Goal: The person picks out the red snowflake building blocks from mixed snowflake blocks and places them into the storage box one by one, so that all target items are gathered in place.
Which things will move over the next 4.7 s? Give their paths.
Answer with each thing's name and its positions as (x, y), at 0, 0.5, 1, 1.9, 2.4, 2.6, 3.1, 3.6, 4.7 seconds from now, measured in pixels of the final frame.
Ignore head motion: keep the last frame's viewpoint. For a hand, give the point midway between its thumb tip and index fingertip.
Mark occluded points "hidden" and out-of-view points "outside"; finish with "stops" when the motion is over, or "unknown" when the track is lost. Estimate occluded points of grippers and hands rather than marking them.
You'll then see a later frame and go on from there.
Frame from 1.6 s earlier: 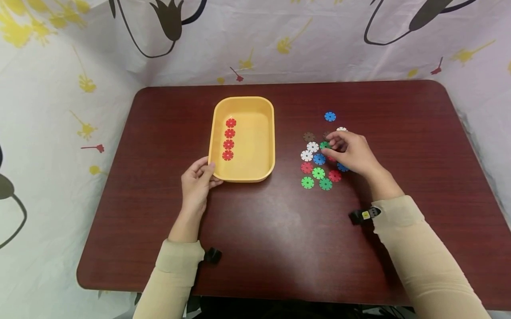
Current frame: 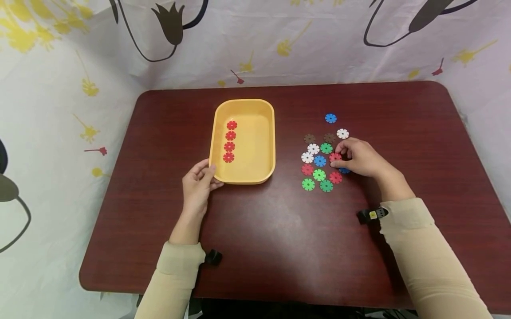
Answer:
red snowflake block: (335, 159) (337, 158) (336, 159) (338, 149) (332, 138) (329, 131) (312, 126) (299, 129) (277, 135)
right hand: (339, 160) (338, 159) (339, 162) (340, 152) (336, 139) (331, 133) (314, 128) (301, 130) (279, 137)

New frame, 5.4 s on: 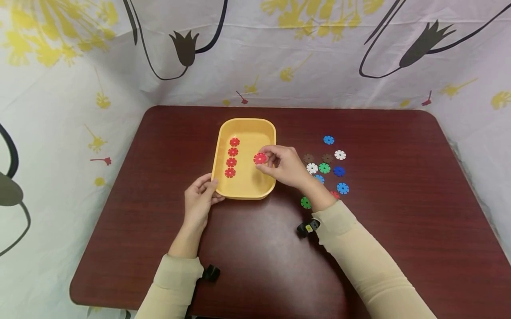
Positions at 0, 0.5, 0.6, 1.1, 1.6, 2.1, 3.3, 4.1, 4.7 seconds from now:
red snowflake block: (260, 159) (248, 163) (247, 163) (242, 163) (232, 165) (227, 168) (229, 183) stops
right hand: (262, 161) (251, 166) (249, 166) (243, 166) (234, 169) (229, 172) (233, 185) (229, 174) (238, 163)

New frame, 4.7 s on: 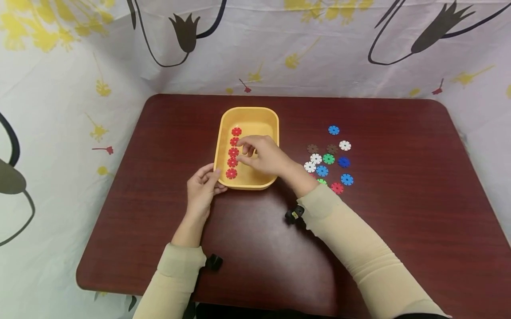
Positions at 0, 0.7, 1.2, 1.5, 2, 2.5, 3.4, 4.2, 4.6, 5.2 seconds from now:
right hand: (241, 153) (263, 144) (282, 141) (286, 141) (297, 148) (303, 154) (310, 168) (312, 180) stops

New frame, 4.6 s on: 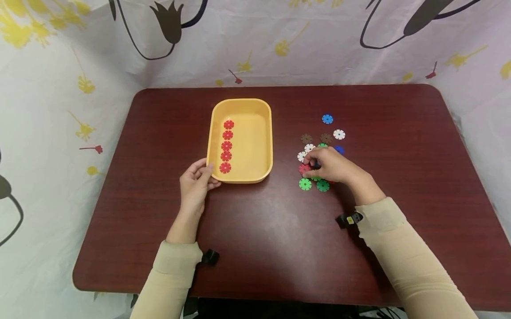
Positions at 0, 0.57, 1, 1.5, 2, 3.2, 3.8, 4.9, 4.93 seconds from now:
red snowflake block: (304, 169) (306, 168) (306, 168) (306, 168) (308, 167) (306, 151) (300, 138) (284, 124) (283, 123)
right hand: (309, 172) (309, 171) (311, 173) (309, 171) (309, 170) (308, 153) (301, 141) (285, 124) (284, 124)

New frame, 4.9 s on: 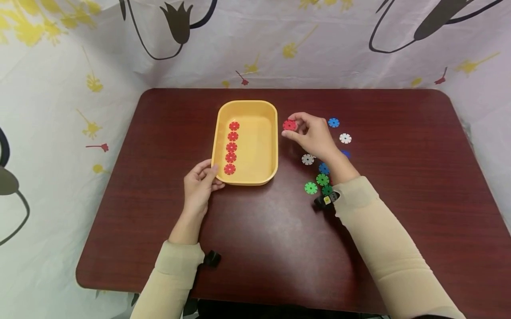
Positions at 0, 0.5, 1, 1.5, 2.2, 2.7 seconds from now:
red snowflake block: (289, 126) (277, 122) (267, 117) (258, 114) (251, 113) (243, 115)
right hand: (290, 127) (279, 123) (267, 118) (259, 115) (252, 114) (243, 117)

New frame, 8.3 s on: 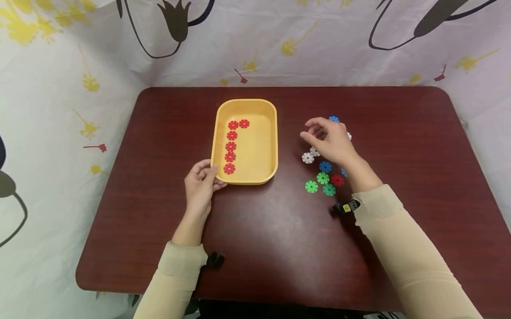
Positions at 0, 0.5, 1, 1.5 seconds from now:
right hand: (308, 130) (321, 139) (332, 146) (341, 154)

